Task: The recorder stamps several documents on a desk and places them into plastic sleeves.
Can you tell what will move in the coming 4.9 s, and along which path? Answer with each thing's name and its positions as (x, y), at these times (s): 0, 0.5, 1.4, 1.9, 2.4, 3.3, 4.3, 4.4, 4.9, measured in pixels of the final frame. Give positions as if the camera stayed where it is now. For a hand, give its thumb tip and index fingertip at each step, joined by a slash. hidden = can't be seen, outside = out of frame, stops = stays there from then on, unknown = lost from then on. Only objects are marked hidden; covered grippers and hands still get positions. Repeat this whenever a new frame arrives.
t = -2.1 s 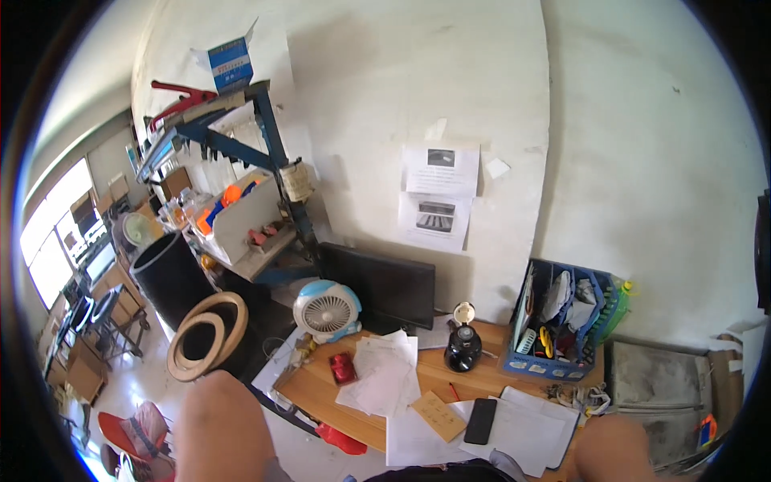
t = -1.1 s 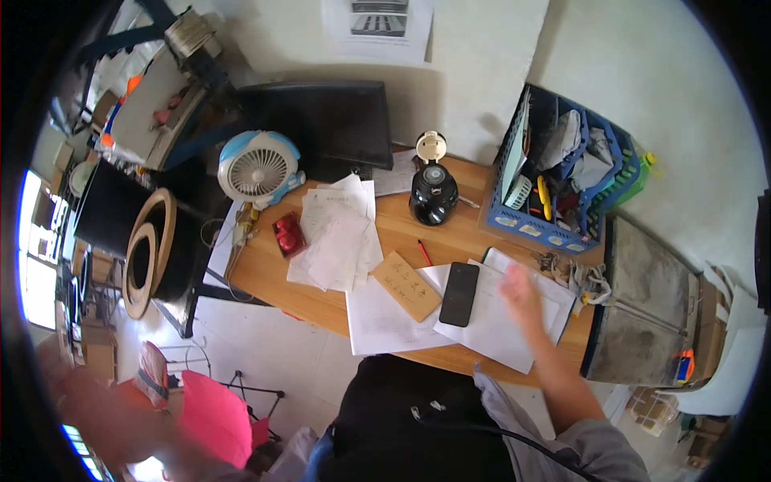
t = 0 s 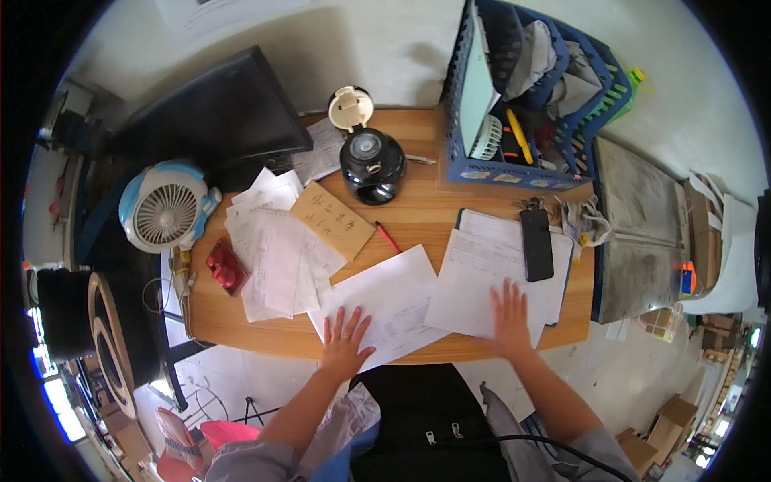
round red stamp: (228, 276) (228, 276) (266, 303) (286, 313) (227, 277) (236, 278) (206, 286) stops
red ink pad tray: (228, 266) (228, 266) (228, 266) (228, 266) (228, 266) (233, 263) (211, 270) stops
white sheet with printed table: (484, 286) (388, 290) (284, 306) (284, 306) (284, 306) (333, 310) (358, 295) (385, 276) (407, 275)
left hand: (371, 345)/(367, 314) (307, 321)/(328, 317) (296, 344)/(294, 328) (290, 338)/(287, 330) (240, 294)/(224, 281) (264, 280)/(220, 273) (243, 304)/(223, 292) (264, 297)/(249, 280) (261, 304)/(252, 292)
right hand: (483, 326)/(504, 283) (403, 345)/(389, 333) (279, 302)/(284, 297) (300, 315)/(301, 311) (240, 282)/(238, 267) (393, 317)/(412, 310) (417, 304)/(429, 297) (443, 300)/(452, 293) (463, 308)/(473, 296)

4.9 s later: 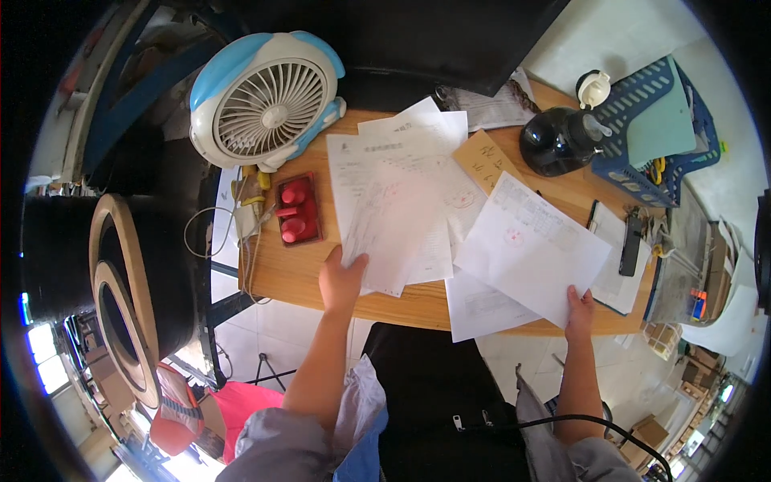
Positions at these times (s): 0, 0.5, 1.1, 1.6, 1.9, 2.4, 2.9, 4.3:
white sheet with printed table: (531, 248) (523, 232) (523, 232) (523, 232) (523, 232) (523, 232) (541, 220) (500, 281)
bunch of papers with pink form: (389, 219) (366, 291) (373, 280) (382, 255) (389, 197) (403, 183) stops
white report sheet with letterhead: (443, 169) (416, 186) (412, 172) (404, 153) (548, 134) (551, 314) (484, 297) (432, 267)
left hand: (362, 261)/(347, 244) (344, 331)/(344, 319) (351, 323)/(350, 314) (353, 297)/(346, 289) (357, 230)/(337, 216) (499, 319)/(482, 262) (453, 279)/(447, 272) (414, 249)/(419, 250)
right hand: (571, 287)/(575, 277) (440, 268)/(439, 245) (436, 230)/(435, 216) (434, 109)/(429, 95) (636, 118)/(636, 111) (563, 265)/(562, 262) (544, 216)/(547, 210) (536, 302)/(534, 298)

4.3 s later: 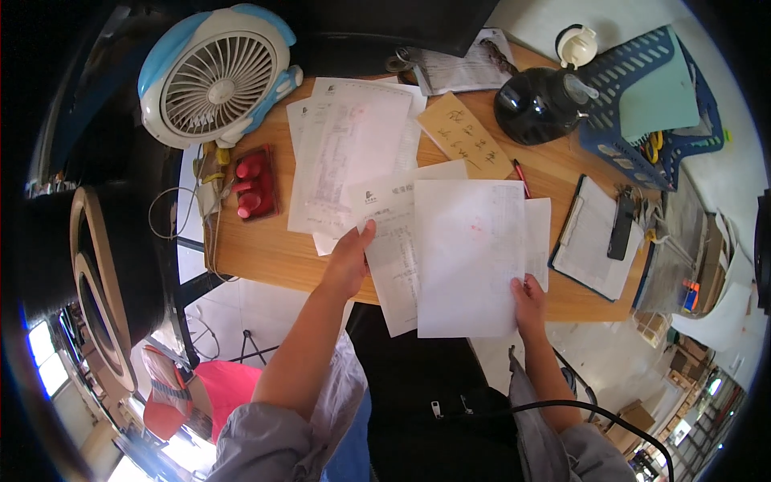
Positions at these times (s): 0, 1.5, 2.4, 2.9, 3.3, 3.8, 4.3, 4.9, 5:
white sheet with printed table: (470, 258) (417, 244) (413, 253) (410, 260) (407, 249) (415, 251) (410, 258) (428, 299) (439, 297)
left hand: (373, 222)/(382, 223) (362, 277)/(361, 256) (353, 276)/(348, 254) (375, 269)/(380, 259) (374, 257)/(367, 240) (379, 273)/(372, 256) (367, 261)/(370, 276) (356, 274)/(355, 275) (345, 272)/(347, 272)
right hand: (513, 282)/(511, 277) (460, 235)/(458, 230) (478, 252)/(478, 230) (489, 192)/(476, 184) (441, 256)/(432, 243) (445, 260)/(436, 254) (444, 270)/(435, 261) (436, 262)/(441, 259) (446, 258)/(451, 257)

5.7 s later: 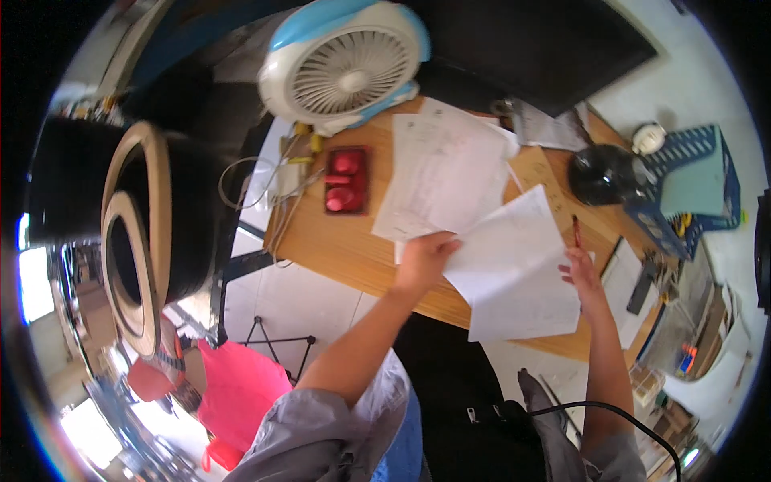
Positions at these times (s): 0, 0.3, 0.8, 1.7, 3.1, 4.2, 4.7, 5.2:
white sheet with printed table: (504, 245) (548, 225) (526, 219) (526, 219) (526, 219) (526, 219) (526, 219) (516, 218)
clear plastic sleeve: hidden hidden hidden hidden (271, 272) (315, 358) (324, 343) (303, 334)
left hand: (458, 244)/(454, 240) (342, 266)/(351, 263) (364, 267)/(368, 257) (394, 241)/(392, 229) (274, 272)/(273, 267) (318, 372)/(318, 367) (300, 348)/(301, 320) (261, 327)/(272, 306)
right hand: (571, 262)/(568, 255) (581, 258)/(581, 253) (511, 287)/(517, 267) (437, 343)/(434, 340) (386, 311)/(382, 310) (316, 350)/(332, 352) (371, 355)/(384, 352) (553, 224)/(559, 224)

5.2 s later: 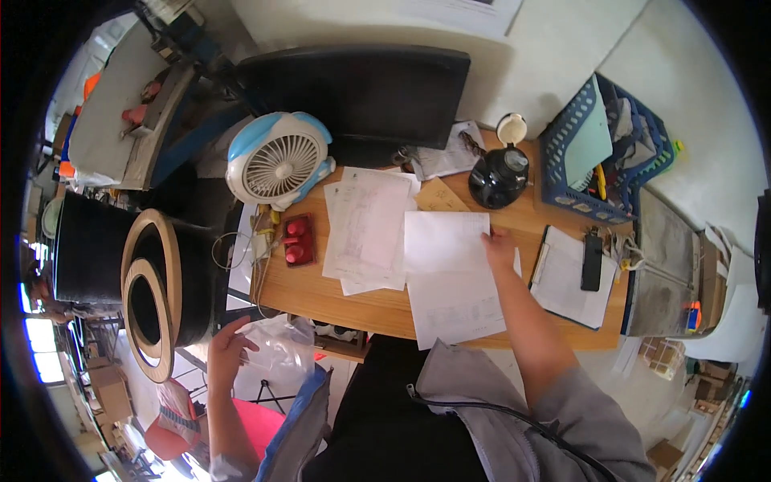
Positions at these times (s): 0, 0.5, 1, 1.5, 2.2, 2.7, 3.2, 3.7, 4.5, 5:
white sheet with printed table: (447, 241) (447, 251) (457, 288) (444, 274) (482, 243) (435, 258) (435, 235) (395, 245) (426, 259) (414, 259)
clear plastic sleeve: (277, 347) (350, 373) (402, 353) (364, 356) (360, 343) (367, 303) (384, 327) (336, 317) (353, 323) (329, 294)
left hand: (246, 342)/(253, 328) (318, 347)/(337, 322) (416, 281)/(416, 262) (374, 288)/(381, 268) (355, 318)/(366, 295) (327, 285)/(323, 278) (329, 296)/(339, 291) (309, 309)/(289, 296) (327, 319)/(333, 302) (306, 310)/(287, 273)
right hand: (483, 237)/(492, 235) (476, 254)/(471, 248) (499, 223)/(478, 234) (491, 280)/(478, 275) (524, 266)/(516, 249) (489, 297)/(480, 276) (464, 276)/(444, 262) (427, 278)/(420, 256) (447, 286)/(443, 266) (445, 275)/(444, 259)

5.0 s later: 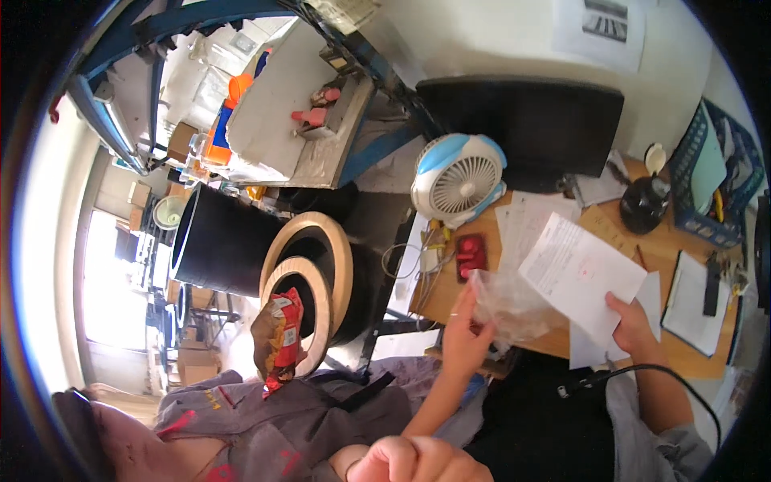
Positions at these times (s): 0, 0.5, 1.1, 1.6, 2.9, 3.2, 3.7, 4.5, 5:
white sheet with printed table: (582, 277) (555, 314) (572, 307) (564, 290) (537, 315) (537, 303) (537, 313) (531, 292) (539, 282)
clear plastic sleeve: (512, 307) (516, 297) (495, 293) (514, 292) (350, 470) (480, 291) (492, 290) (510, 267) (509, 266)
left hand: (488, 322)/(473, 286) (499, 295)/(496, 268) (517, 289)/(518, 280) (533, 303)/(533, 285) unknown
right hand: (608, 292)/(604, 279) (585, 358)/(582, 319) (604, 339)/(592, 311) (594, 318)/(593, 303) (577, 313)/(572, 299) (582, 305)/(570, 296) (576, 330)/(567, 314) (590, 310)/(564, 301) (593, 300)/(565, 289)

